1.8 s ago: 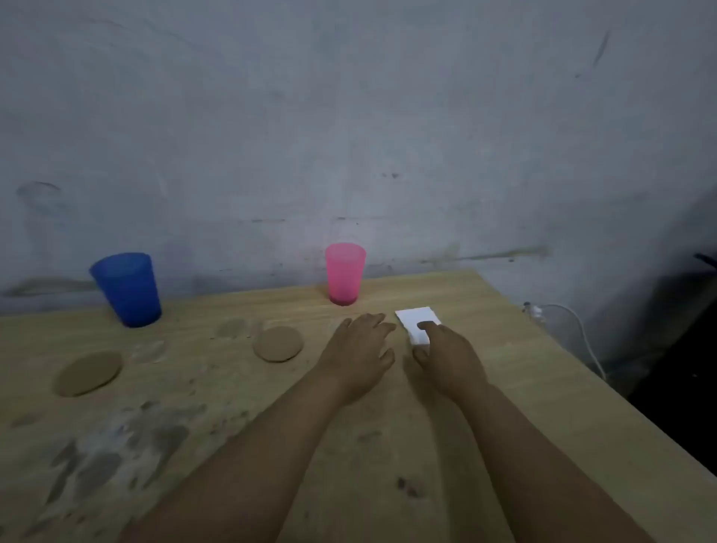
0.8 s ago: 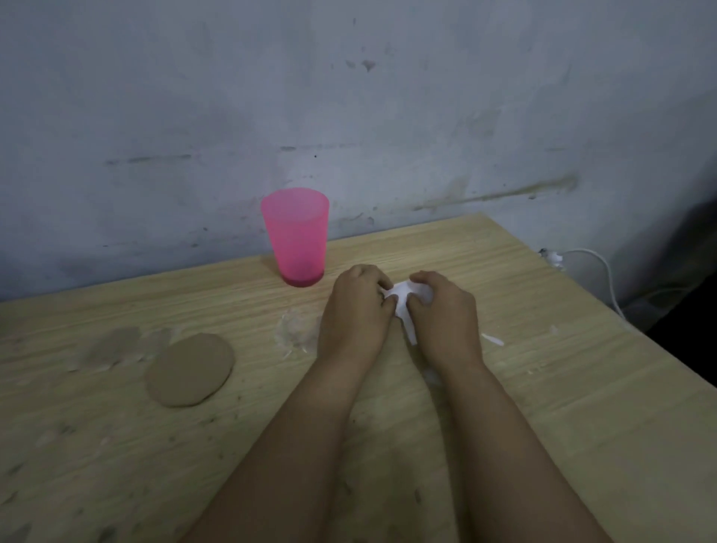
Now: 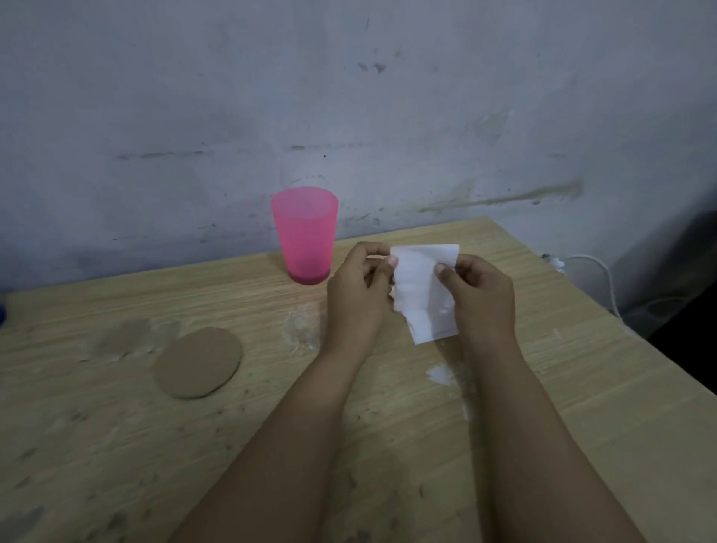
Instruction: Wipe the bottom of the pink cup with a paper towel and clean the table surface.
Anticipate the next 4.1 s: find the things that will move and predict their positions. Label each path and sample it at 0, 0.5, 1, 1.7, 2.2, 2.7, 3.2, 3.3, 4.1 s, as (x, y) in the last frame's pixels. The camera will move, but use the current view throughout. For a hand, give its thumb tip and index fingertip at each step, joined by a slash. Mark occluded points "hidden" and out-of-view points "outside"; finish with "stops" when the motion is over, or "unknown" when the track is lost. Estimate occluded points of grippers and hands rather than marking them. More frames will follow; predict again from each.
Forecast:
white paper towel: (425, 291) (423, 253) (373, 246) (351, 248) (311, 250) (304, 252) (312, 262) (319, 261) (320, 255)
pink plastic cup: (306, 235) (306, 235) (306, 235) (291, 208) (292, 177) (276, 179) (302, 195) (308, 197) (303, 190)
left hand: (389, 257)/(394, 255) (313, 278)/(321, 272) (314, 267)/(272, 221) (306, 220)/(281, 186) (300, 189)/(282, 160) (294, 201)/(263, 156) (315, 213)/(290, 170) (322, 218)/(295, 172) (321, 215)/(284, 166)
right hand: (440, 265)/(436, 263) (434, 258)/(436, 247) (381, 259)/(369, 264) (363, 256)/(353, 250) (326, 238)/(319, 215) (318, 246)/(307, 230) (332, 240)/(313, 220) (341, 238)/(318, 222) (344, 235)/(318, 217)

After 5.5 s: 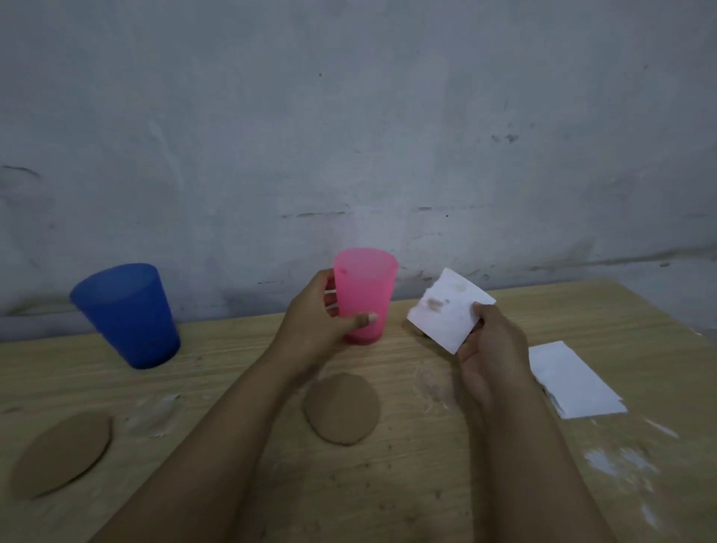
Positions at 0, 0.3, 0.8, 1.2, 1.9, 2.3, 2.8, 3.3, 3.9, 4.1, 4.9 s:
white paper towel: (450, 309) (438, 311) (478, 322) (485, 333) (475, 346) (471, 342) (452, 333) (468, 318) (470, 330) (462, 329) (430, 329)
left hand: (379, 317)/(350, 270) (382, 315)/(313, 257) (456, 332)/(428, 293) (459, 335)/(464, 321) (441, 333)/(456, 324) (435, 314)/(452, 326) (437, 324)/(424, 306) (456, 360)/(456, 319) (469, 444)/(459, 362) (465, 442)/(456, 361) (464, 435)/(442, 351)
right hand: (468, 306)/(463, 298) (453, 310)/(447, 298) (492, 316)/(472, 303) (502, 321)/(486, 308) (489, 338)/(474, 331) (493, 343)/(473, 333) (451, 358)/(450, 324) (493, 336)/(478, 310) (496, 340)/(479, 329) (484, 333)/(472, 331) (432, 342)/(423, 326)

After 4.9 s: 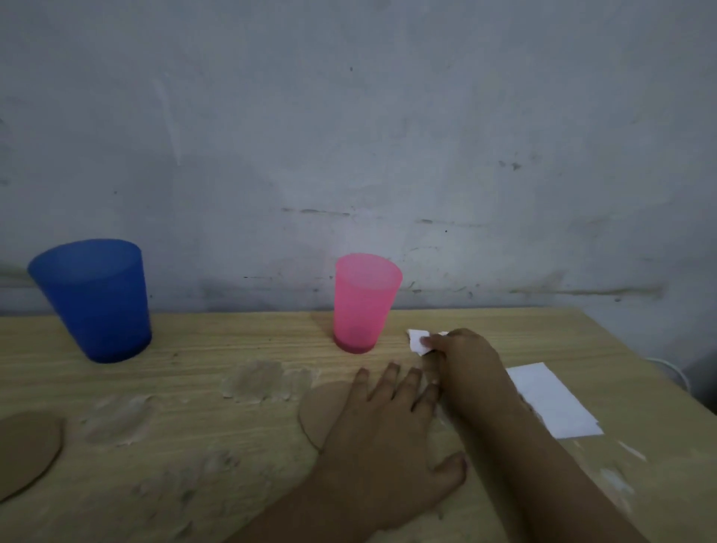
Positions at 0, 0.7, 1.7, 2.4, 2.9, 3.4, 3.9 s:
white paper towel: (422, 340) (432, 337) (426, 340) (418, 336) (411, 344) (437, 342) (424, 353)
left hand: (466, 451)/(441, 364) (463, 445)/(436, 358) (463, 444)/(437, 361) (455, 430)/(443, 383) (455, 451)/(433, 421) (457, 436)/(441, 376) (460, 439)/(447, 366)
right hand: (424, 354)/(415, 337) (447, 335)/(426, 326) (441, 334)/(424, 334) (435, 334)/(413, 330) (426, 342)/(407, 337) (446, 340)/(431, 342) (436, 345)/(418, 350)

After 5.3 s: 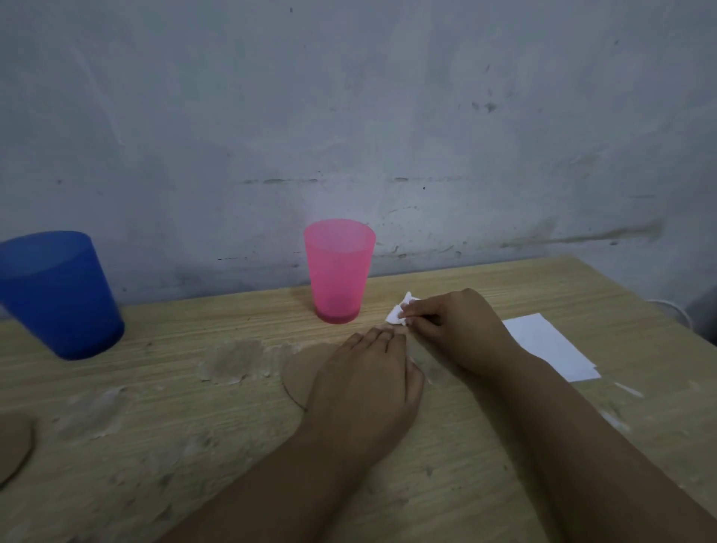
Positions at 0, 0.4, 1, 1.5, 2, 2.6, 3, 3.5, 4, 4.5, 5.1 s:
white paper towel: (401, 311) (423, 304) (406, 327) (399, 338) (407, 335) (403, 335) (400, 324) (399, 302) (418, 310) (435, 322) (432, 315)
left hand: (411, 352)/(414, 314) (399, 332)/(391, 281) (390, 324)/(397, 317) (377, 326)/(396, 319) (405, 332)/(399, 312) (387, 338)/(402, 315) (402, 332)/(393, 300) (407, 336)/(383, 261) (425, 365)/(424, 332) (424, 365)/(420, 324) (432, 373)/(420, 322)
right hand: (407, 316)/(396, 310) (433, 287)/(423, 295) (419, 297)/(393, 311) (410, 320)/(402, 308) (405, 325)/(404, 320) (412, 339)/(398, 323) (402, 333)/(399, 311) (403, 308)/(394, 296) (426, 307)/(414, 301) (443, 315)/(428, 311) (440, 329)/(421, 320)

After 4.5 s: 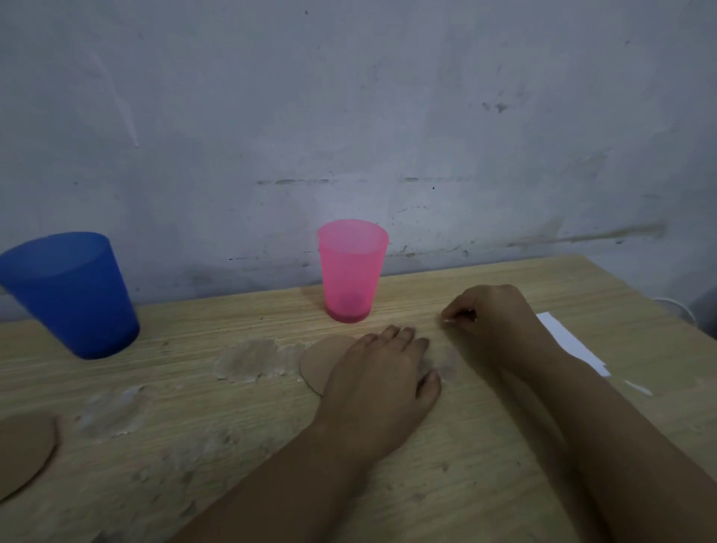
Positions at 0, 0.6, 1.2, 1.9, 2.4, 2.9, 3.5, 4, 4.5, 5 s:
white paper towel: (446, 321) (442, 315) (438, 308) hidden hidden (426, 333) outside hidden hidden hidden
left hand: (437, 365)/(432, 324) (445, 372)/(432, 321) (443, 369)/(434, 320) (446, 369)/(433, 321) (443, 369)/(425, 307) (418, 346)/(416, 291) outside unknown
right hand: (454, 314)/(438, 310) (451, 328)/(432, 319) (452, 316)/(437, 316) (425, 314)/(410, 312) (456, 306)/(441, 304) (441, 334)/(424, 322) outside unknown

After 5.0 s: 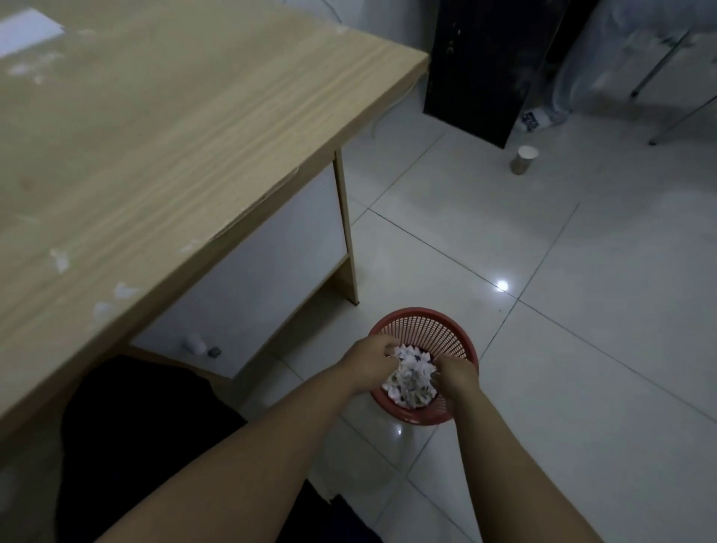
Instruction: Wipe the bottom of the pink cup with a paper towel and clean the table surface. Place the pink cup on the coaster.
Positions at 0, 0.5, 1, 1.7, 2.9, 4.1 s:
left hand: (394, 358)/(397, 338) (384, 341)/(393, 282) outside outside outside outside
right hand: (436, 365)/(432, 365) (410, 336)/(410, 309) outside outside outside outside

